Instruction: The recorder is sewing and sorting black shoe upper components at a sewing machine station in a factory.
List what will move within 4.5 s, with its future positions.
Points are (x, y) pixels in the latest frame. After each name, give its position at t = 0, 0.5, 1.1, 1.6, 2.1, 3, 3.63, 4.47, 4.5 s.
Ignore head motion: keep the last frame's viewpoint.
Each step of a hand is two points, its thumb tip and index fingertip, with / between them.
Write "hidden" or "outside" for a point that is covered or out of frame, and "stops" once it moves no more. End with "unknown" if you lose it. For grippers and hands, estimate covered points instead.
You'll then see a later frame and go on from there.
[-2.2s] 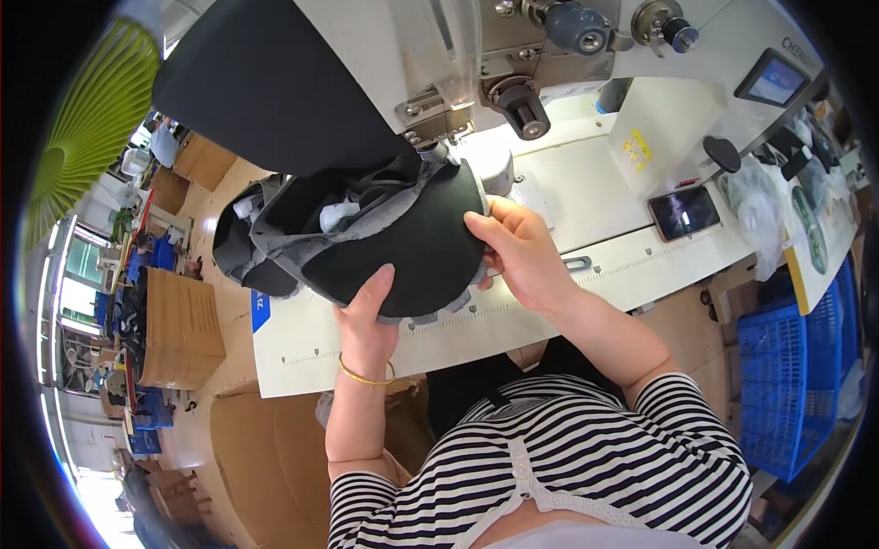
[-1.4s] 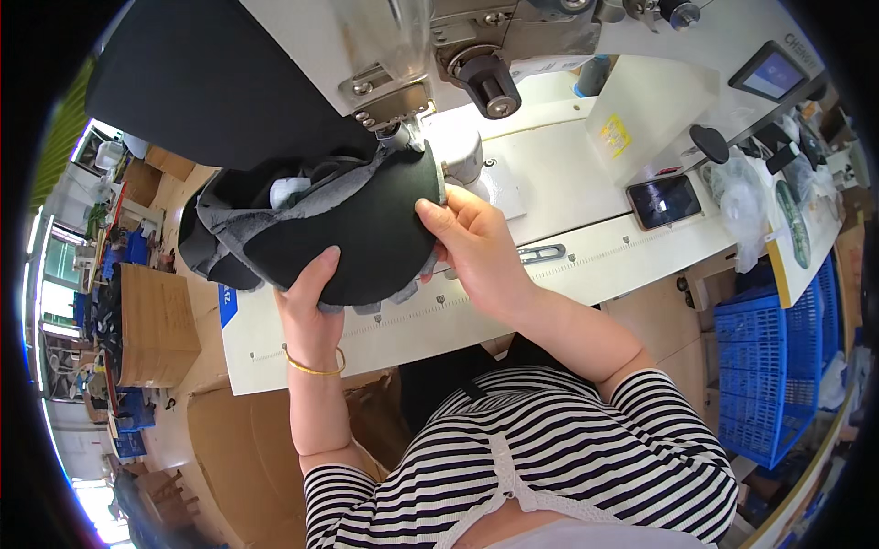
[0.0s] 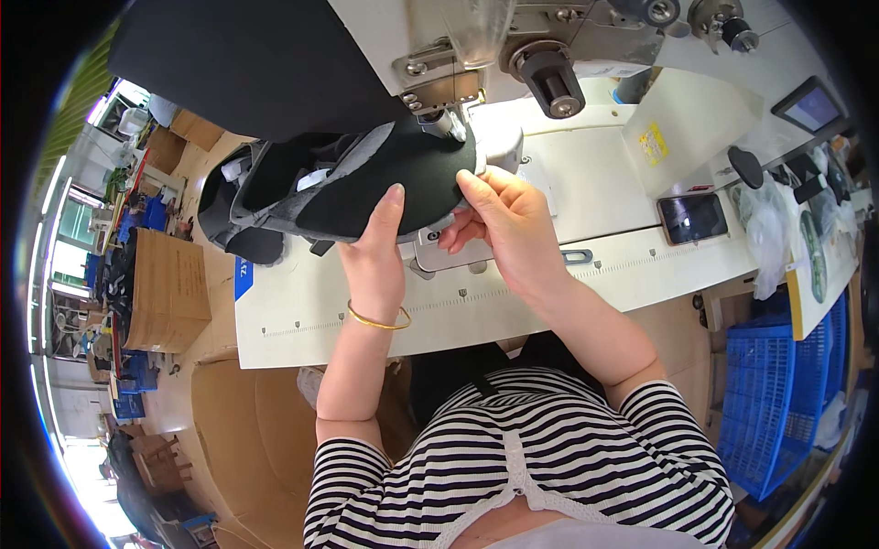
black and grey shoe upper: (354, 181) (351, 198) (363, 212) (359, 228) (365, 234) (372, 208) (378, 203) (228, 78) (236, 69)
left hand: (394, 192)/(383, 170) (416, 178)/(423, 172) (254, 281)/(275, 250) (274, 157)/(309, 146) (244, 208)/(278, 186) (238, 199)/(271, 182) (391, 274)/(376, 230) (208, 83)/(209, 80) (210, 76)/(218, 76)
right hand: (467, 176)/(453, 197) (465, 174)/(458, 198) (467, 186)/(449, 205) (455, 196)/(429, 210) (469, 188)/(448, 197) (486, 172)/(480, 212) (486, 186)/(475, 215) (455, 268)/(431, 289) (456, 276)/(433, 294)

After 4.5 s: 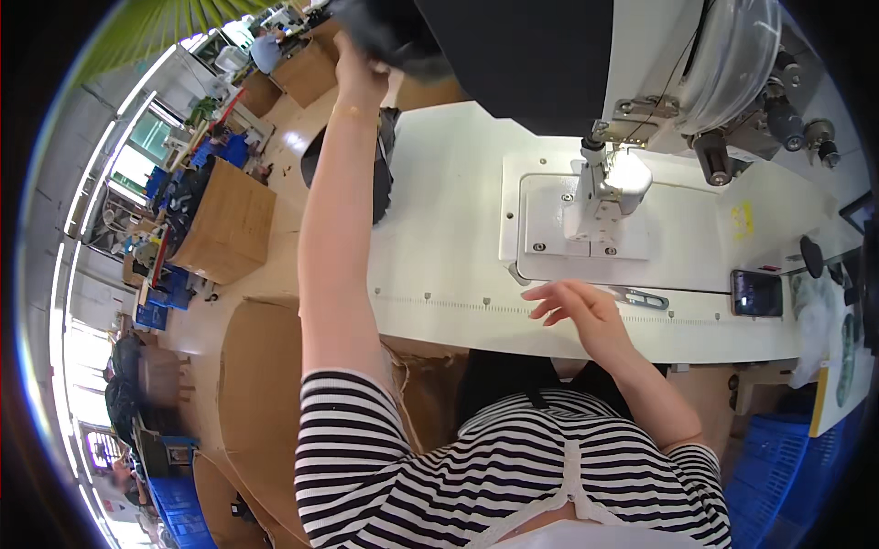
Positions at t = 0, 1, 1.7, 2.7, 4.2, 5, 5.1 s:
black and grey shoe upper: (374, 167) (420, 218) (522, 226) (565, 202) (553, 175) (531, 201) (545, 199)
left hand: (368, 29)/(372, 32) (379, 236)/(381, 227) (475, 297)/(485, 259) (487, 230)/(496, 189) (536, 197)/(532, 171) (588, 221)/(584, 201) (596, 284)/(597, 239)
right hand: (566, 285)/(538, 296) (512, 255)/(510, 240) (586, 268)/(569, 265) (598, 236)/(573, 243) (604, 195)/(582, 211) (601, 195)/(586, 212) (602, 201)/(587, 218)

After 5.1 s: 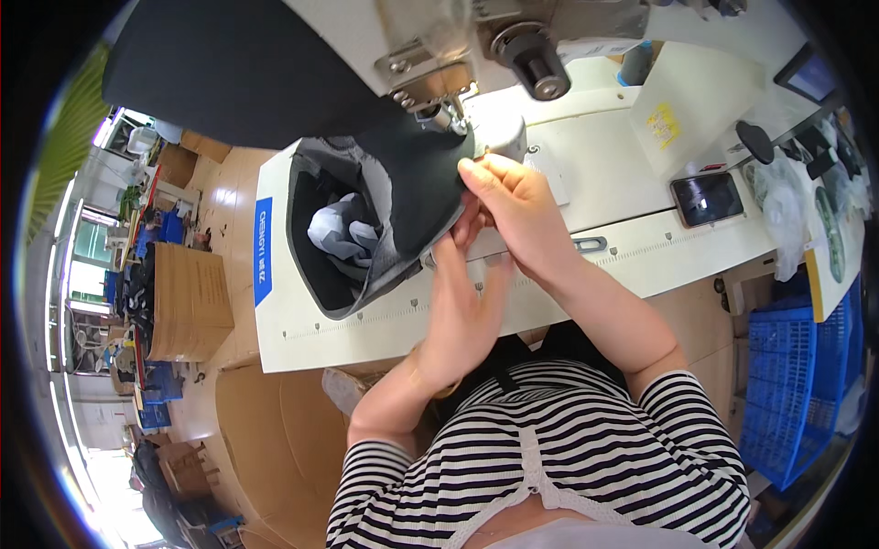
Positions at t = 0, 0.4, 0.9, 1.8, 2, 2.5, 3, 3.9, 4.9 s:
black and grey shoe upper: (371, 209) (365, 214) (373, 218) (369, 213) (370, 209) (371, 210) (380, 205) (273, 298) hidden
left hand: (498, 259)/(482, 210) (281, 150)/(291, 139) (278, 169)/(291, 157) (248, 214)/(259, 198) (249, 216)/(260, 202) (248, 213)/(257, 200) (278, 218)/(253, 198) (203, 294)/(209, 260) (268, 386)/(256, 392)
right hand: (471, 169)/(464, 192) (447, 199)/(424, 203) (472, 181)/(450, 195) (478, 175)/(456, 175) (485, 165)/(470, 185) (487, 169)/(464, 175) (486, 185)/(468, 177) (442, 276)/(424, 283) (413, 340)/(408, 338)

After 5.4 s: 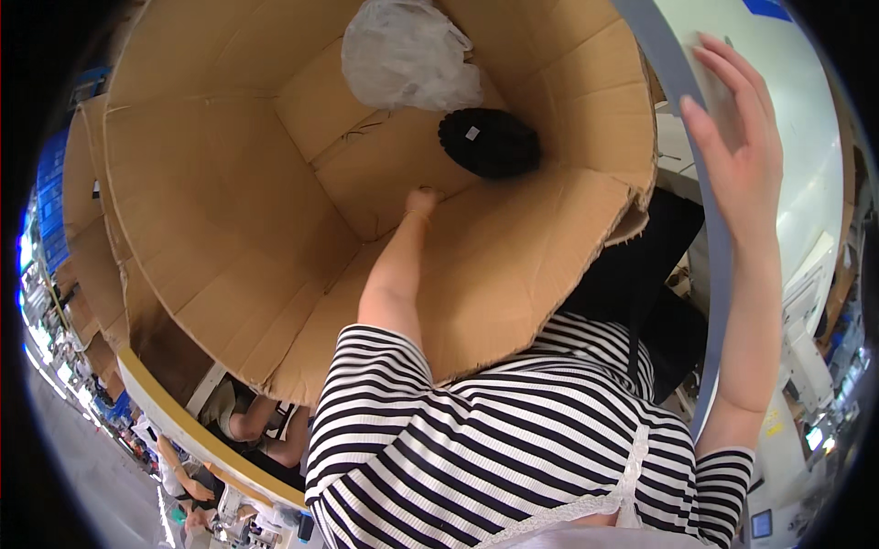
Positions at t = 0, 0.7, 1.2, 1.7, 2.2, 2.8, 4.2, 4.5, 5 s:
black and grey shoe upper: (489, 143) (494, 118) outside hidden hidden hidden hidden hidden hidden
left hand: (421, 190)/(411, 192) (479, 151)/(470, 147) (366, 68)/(355, 69) unknown
right hand: (699, 102)/(699, 54) (682, 121)/(700, 50) (693, 97)/(712, 51) (836, 367)/(861, 337) (759, 374)/(780, 360) (785, 405)/(802, 382) (797, 429)/(793, 419) stops

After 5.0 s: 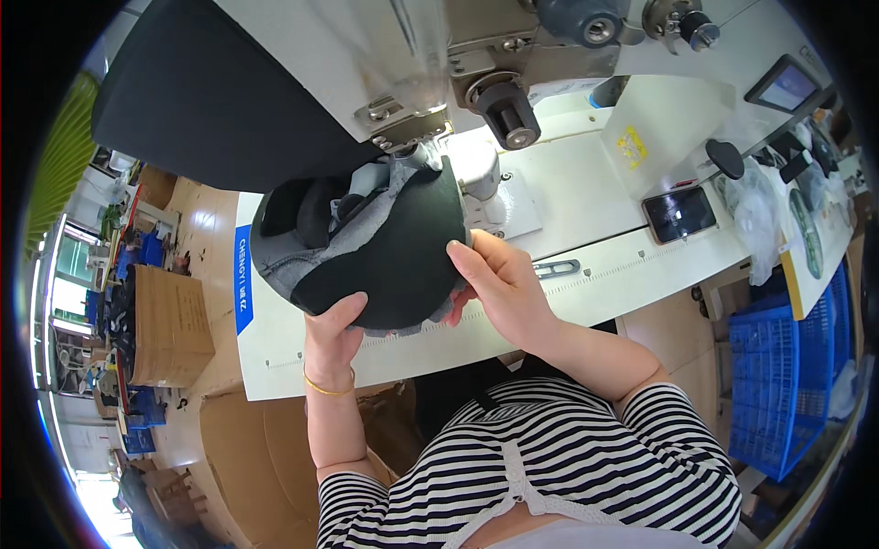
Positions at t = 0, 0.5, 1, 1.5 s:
black and grey shoe upper: (364, 244) (363, 229) (354, 215) (352, 213)
left hand: (356, 295)/(354, 248) (360, 273)/(354, 227) (363, 242)/(359, 205) (376, 231)/(362, 200)
right hand: (459, 248)/(442, 268) (455, 227)/(438, 244) (450, 207)/(438, 233) (454, 199)/(436, 222)

